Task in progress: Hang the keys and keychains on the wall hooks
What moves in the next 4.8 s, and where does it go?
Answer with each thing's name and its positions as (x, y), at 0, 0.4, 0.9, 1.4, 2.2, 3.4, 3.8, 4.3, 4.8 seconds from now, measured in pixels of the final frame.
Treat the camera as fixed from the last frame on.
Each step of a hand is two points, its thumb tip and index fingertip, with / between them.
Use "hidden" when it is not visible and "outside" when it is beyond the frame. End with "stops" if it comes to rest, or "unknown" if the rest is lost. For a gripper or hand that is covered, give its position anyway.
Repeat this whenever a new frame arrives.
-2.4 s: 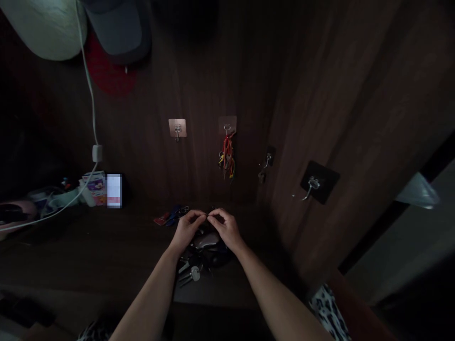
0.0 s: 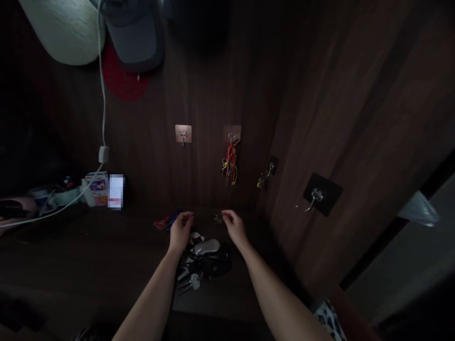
small metal key ring: (218, 218) (214, 221) (210, 226) (209, 223) (208, 222) (233, 217) (230, 218) (225, 215) (224, 213)
left hand: (193, 218)/(193, 214) (194, 220)/(196, 217) (197, 222)/(200, 219) (205, 225)/(209, 222) (205, 223)/(205, 224) (233, 221)/(230, 218) (228, 220)/(225, 220) (224, 218)/(222, 218) (225, 218)/(222, 218)
right hand: (224, 215)/(221, 213) (213, 226)/(210, 218) (212, 226)/(208, 225) (211, 224)/(212, 221) (212, 221)/(209, 221) (236, 215)/(235, 216) (235, 220)/(232, 219) (229, 217)/(227, 216) (240, 215)/(234, 215)

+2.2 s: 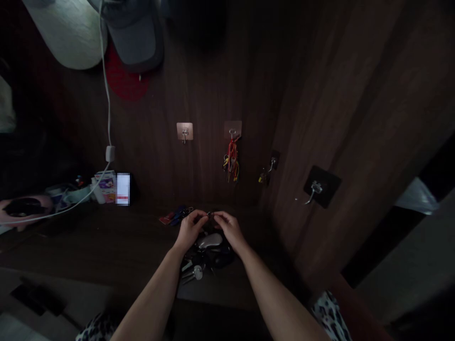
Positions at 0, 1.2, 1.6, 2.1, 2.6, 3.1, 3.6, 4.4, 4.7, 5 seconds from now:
small metal key ring: (210, 217) (234, 211) (231, 212) (226, 209) (225, 208) (257, 175) (266, 172) stops
left hand: (207, 217)/(207, 219) (234, 215)/(232, 213) (229, 215)/(227, 215) (225, 212)/(223, 212) (226, 212)/(224, 213) (257, 177)/(255, 179) (264, 178)/(259, 171) (210, 207)/(208, 203) (189, 219)/(188, 216) (211, 216)/(216, 211)
right hand: (214, 216)/(212, 216) (237, 210)/(236, 211) (236, 214)/(233, 213) (230, 211)/(229, 210) (241, 210)/(236, 210) (248, 212)/(245, 214) (254, 213)/(252, 215) (268, 250)/(270, 235) (265, 246)/(267, 234) (264, 244)/(265, 233)

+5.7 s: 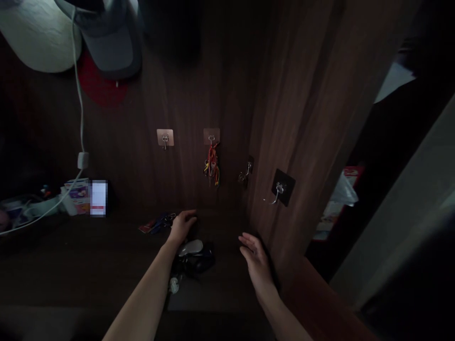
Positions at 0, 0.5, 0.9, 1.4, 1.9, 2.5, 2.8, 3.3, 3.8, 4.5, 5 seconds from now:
small silver key on a ring: hidden (183, 218) (182, 216) (184, 216) (218, 188) (243, 176) (238, 180) stops
left hand: (195, 218)/(196, 212) (182, 208)/(182, 208) (178, 208)/(179, 209) (179, 209)/(182, 209) (218, 187)/(216, 183) (243, 177)/(242, 171) (236, 186)/(237, 182) (225, 204)/(226, 202) (202, 221)/(204, 219) (163, 224)/(166, 221) (160, 227)/(164, 218)
right hand: (242, 245)/(242, 235) (241, 245)/(243, 236) (242, 245)/(242, 237) (241, 245)/(242, 236) (243, 245)/(243, 237) (242, 244)/(243, 238) (243, 244)/(242, 237) (243, 243)/(244, 237) (242, 244)/(243, 237) (235, 241)/(234, 235) (214, 221)/(212, 216)

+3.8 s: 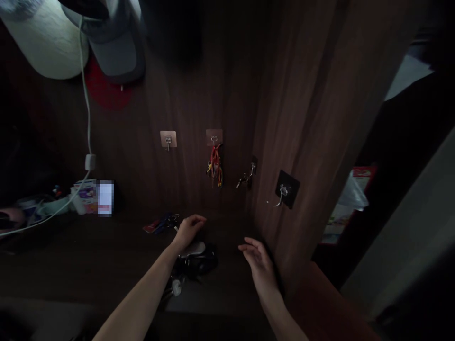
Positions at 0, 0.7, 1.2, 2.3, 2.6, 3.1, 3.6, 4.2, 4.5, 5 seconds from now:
key ring with red tag: hidden hidden hidden hidden (176, 227) (175, 225) (175, 223) (185, 229) (187, 236) (193, 234)
reddish-brown strap keychain with clasp: (151, 227) (151, 227) (146, 228) (180, 231) (174, 226) hidden hidden hidden hidden hidden
blue strap keychain: (162, 224) (166, 219) (167, 221) (198, 233) (196, 238) (200, 238) (211, 230) (206, 229) stops
left hand: (204, 223)/(206, 221) (165, 225)/(169, 222) (162, 227)/(167, 219) (182, 243)/(188, 223) (165, 231)/(172, 221) (181, 234)/(180, 227) (173, 220)/(177, 223) (184, 228)/(184, 230) (185, 227)/(188, 236) (191, 232)/(193, 234)
right hand: (244, 247)/(245, 240) (237, 244)/(236, 237) (216, 222)/(214, 217) (207, 234)/(199, 231) (204, 238)/(197, 237) (204, 238)/(202, 240) (216, 231)/(212, 226) (197, 235)/(193, 225) (208, 224)/(203, 222) (198, 232)/(198, 220)

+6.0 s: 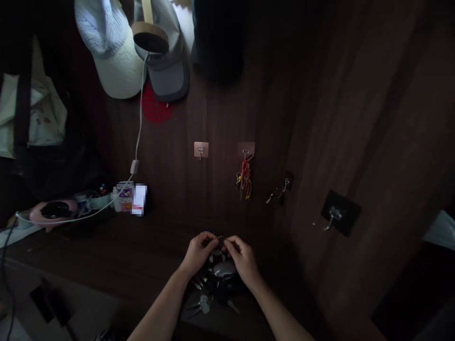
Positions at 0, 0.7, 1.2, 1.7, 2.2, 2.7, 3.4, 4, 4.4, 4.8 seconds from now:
key ring with red tag: (220, 246) (219, 245) (203, 183) (198, 168) (202, 177) stops
reddish-brown strap keychain with clasp: hidden hidden hidden hidden hidden hidden (205, 239) (209, 240) (215, 236) (218, 235)
left hand: (218, 240)/(217, 243) (215, 236)/(216, 240) (204, 240)/(209, 241) (204, 238)/(208, 240) (204, 239)/(208, 240) (205, 239)/(209, 240) (196, 239)/(201, 237) (211, 243)/(209, 243) (211, 234)/(206, 232) (207, 231)/(204, 227)
right hand: (226, 241)/(224, 247) (223, 241)/(222, 248) (207, 176)/(207, 180) (201, 167)/(200, 170) (206, 186)/(205, 188) (225, 220)/(224, 223) (234, 238)/(232, 240) (231, 237)/(226, 237) (220, 243)/(216, 242) (228, 231)/(227, 233)

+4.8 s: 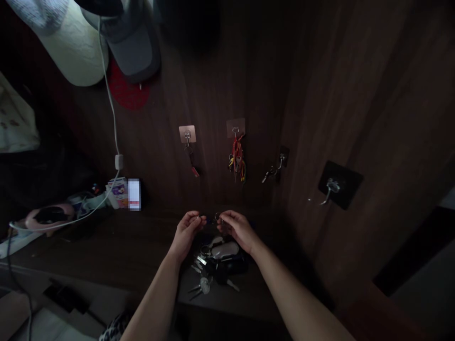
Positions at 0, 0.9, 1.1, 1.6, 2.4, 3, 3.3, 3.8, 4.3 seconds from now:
reddish-brown strap keychain with clasp: (213, 221) (212, 233) (211, 230) (211, 229) (211, 224) (215, 229) (212, 227) (211, 228) (184, 206)
left hand: (200, 218)/(198, 215) (211, 225)/(213, 222) (205, 220)/(205, 220) (206, 222)/(207, 218) (212, 226)/(216, 227) (212, 226)/(215, 235) (210, 223)/(214, 232) (210, 223)/(211, 230) (184, 197)/(185, 200)
right hand: (222, 216)/(222, 218) (212, 223)/(213, 226) (216, 219)/(215, 220) (218, 217)/(217, 215) (217, 214)/(217, 211) (217, 213)/(219, 211) (212, 218)/(210, 221) (213, 216)/(214, 220) (228, 210)/(228, 215)

